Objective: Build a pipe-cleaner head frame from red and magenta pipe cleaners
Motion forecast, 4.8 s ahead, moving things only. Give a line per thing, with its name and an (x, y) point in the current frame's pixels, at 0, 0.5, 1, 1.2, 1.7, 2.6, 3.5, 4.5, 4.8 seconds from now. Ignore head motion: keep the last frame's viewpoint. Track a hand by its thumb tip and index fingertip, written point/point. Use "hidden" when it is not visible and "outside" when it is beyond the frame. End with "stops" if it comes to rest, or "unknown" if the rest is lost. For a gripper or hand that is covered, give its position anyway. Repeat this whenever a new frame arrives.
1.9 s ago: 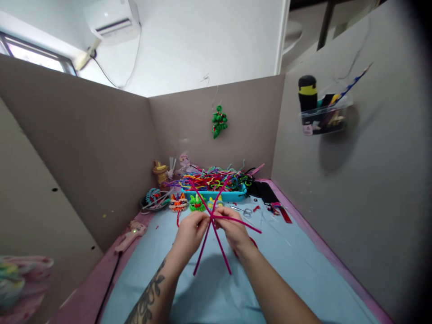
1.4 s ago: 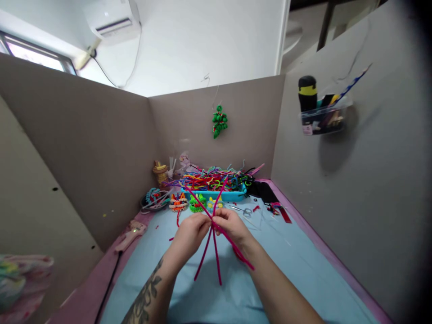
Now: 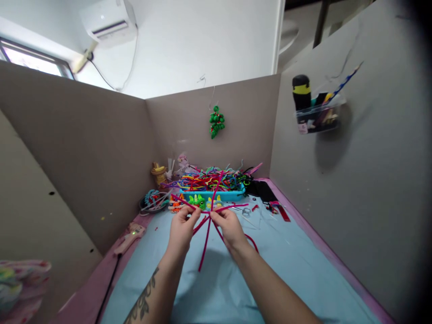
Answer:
magenta pipe-cleaner star frame: (211, 212) (221, 207) (222, 205) (219, 207) (218, 206) (200, 209) (192, 208) (205, 238) (207, 242)
left hand: (201, 209)/(200, 216) (190, 209)/(188, 206) (190, 206)/(188, 201) (189, 205)/(190, 204) (190, 204)/(188, 198) (201, 206)/(201, 210) (195, 207)/(191, 216) (207, 236)/(204, 243) (211, 240)/(207, 247)
right hand: (211, 212)/(211, 214) (219, 202)/(220, 208) (220, 202)/(222, 206) (219, 205)/(220, 207) (217, 204)/(218, 206) (214, 216)/(213, 221) (229, 204)/(227, 196) (232, 206)/(227, 206) (234, 205)/(232, 210)

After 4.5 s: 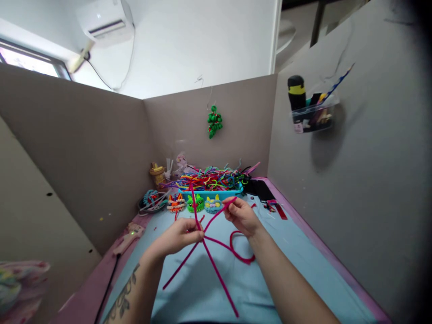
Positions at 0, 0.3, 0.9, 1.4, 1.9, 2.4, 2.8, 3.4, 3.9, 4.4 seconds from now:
magenta pipe-cleaner star frame: (203, 237) (205, 240) (209, 243) (206, 235) (211, 211) (221, 206) (230, 199) (222, 205) (220, 204) (224, 203)
left hand: (205, 235)/(201, 242) (208, 239)/(205, 245) (212, 243)/(207, 248) (207, 232)/(202, 237) (211, 210)/(208, 212) (219, 226)/(217, 229) (211, 230)/(209, 233) (206, 219)/(205, 211) (198, 215)/(199, 214) (194, 222)/(195, 222)
right hand: (229, 205)/(224, 205) (231, 203)/(229, 209) (223, 229)/(218, 230) (246, 197)/(245, 200) (210, 215)/(210, 212) (219, 204)/(223, 210) (228, 197)/(230, 203) (222, 207)/(224, 206) (220, 205)/(222, 207) (223, 202)/(225, 204)

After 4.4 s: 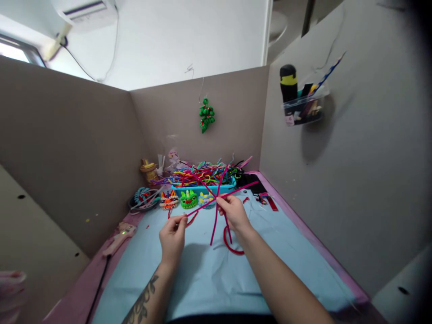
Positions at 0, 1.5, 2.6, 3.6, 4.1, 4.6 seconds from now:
magenta pipe-cleaner star frame: (217, 198) (215, 203) (218, 201) (207, 209) (206, 207) (203, 204)
red pipe-cleaner ring: (235, 239) (187, 210) (182, 207) (187, 170) (190, 168) (191, 167)
left hand: (187, 219)/(187, 219) (181, 208)/(185, 207) (185, 206)/(185, 211) (194, 182)/(196, 184) (196, 180)/(199, 184) (196, 181)/(201, 182)
right hand: (216, 198)/(218, 200) (214, 205)/(216, 206) (217, 202)/(220, 205) (197, 180)/(198, 180) (201, 183)/(197, 172) (201, 183)/(203, 171)

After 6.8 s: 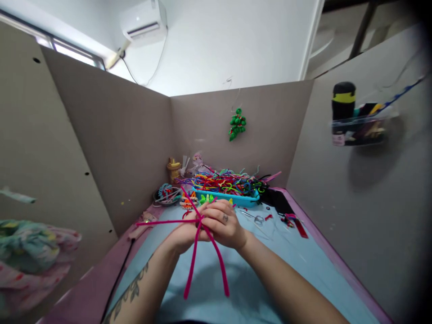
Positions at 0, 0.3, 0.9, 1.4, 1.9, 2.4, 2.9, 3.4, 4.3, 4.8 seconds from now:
magenta pipe-cleaner star frame: (200, 221) (197, 225) (193, 235) (209, 205) (204, 204) (205, 205) (203, 206) (193, 200) (195, 200) (192, 197)
right hand: (207, 225)/(199, 225) (205, 226)/(195, 226) (199, 238)/(193, 240) (209, 208)/(211, 207) (205, 207)/(207, 210) (209, 206)/(208, 207) (208, 214)/(211, 215) (218, 220)/(217, 220) (212, 205)/(206, 205) (203, 220)/(206, 223)

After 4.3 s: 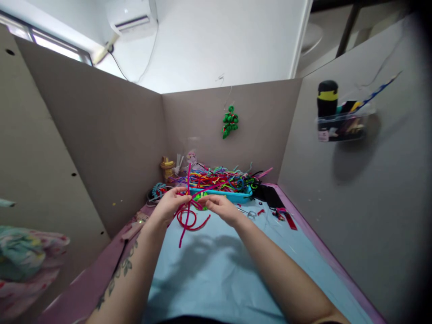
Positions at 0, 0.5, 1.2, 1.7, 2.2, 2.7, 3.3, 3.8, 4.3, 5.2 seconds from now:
magenta pipe-cleaner star frame: (189, 198) (186, 195) (183, 194) (204, 203) (205, 197) (192, 189) (185, 185) (205, 200) (206, 196) (191, 183)
left hand: (193, 198)/(189, 189) (190, 195)/(188, 188) (187, 194)/(184, 186) (199, 199)/(197, 186) (205, 197)/(203, 204) (194, 189)/(192, 192) (186, 186)/(185, 189) (206, 199)/(200, 203) (206, 196)/(204, 202) (190, 183)/(189, 187)
right hand: (205, 202)/(199, 202) (197, 217)/(200, 220) (213, 220)/(213, 221) (208, 207)/(208, 212) (208, 202)/(207, 207) (205, 207)/(205, 209) (213, 205)/(210, 203) (211, 201)/(208, 204) (213, 197)/(210, 201) (208, 208)/(208, 210)

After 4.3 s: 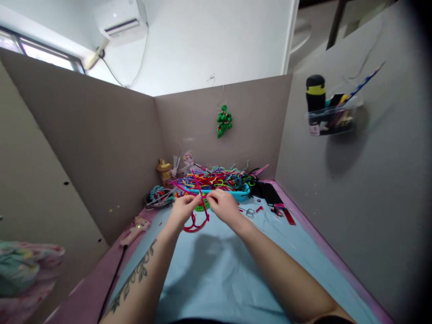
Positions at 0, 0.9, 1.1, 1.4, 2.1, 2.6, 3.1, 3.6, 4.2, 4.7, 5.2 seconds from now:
magenta pipe-cleaner star frame: (202, 197) (186, 185) (180, 183) (180, 183) (204, 201) (204, 202) (207, 201) (205, 201) (201, 202) (191, 196) (182, 198)
left hand: (202, 197)/(200, 204) (186, 185)/(185, 189) (179, 185)/(180, 186) (179, 186)/(180, 188) (203, 205)/(203, 202) (206, 209)/(201, 201) (199, 206)/(201, 205) (192, 203)/(194, 198) (202, 202)/(196, 195) (191, 197)/(187, 190) (182, 194)/(185, 189)
right hand: (210, 197)/(207, 202) (204, 209)/(205, 211) (204, 212)/(206, 215) (205, 218)/(204, 216) (205, 201)/(208, 206) (203, 202)/(210, 206) (208, 200)/(214, 203) (204, 201)/(210, 205) (202, 208)/(204, 209) (200, 214)/(201, 217) (204, 227)/(203, 227)

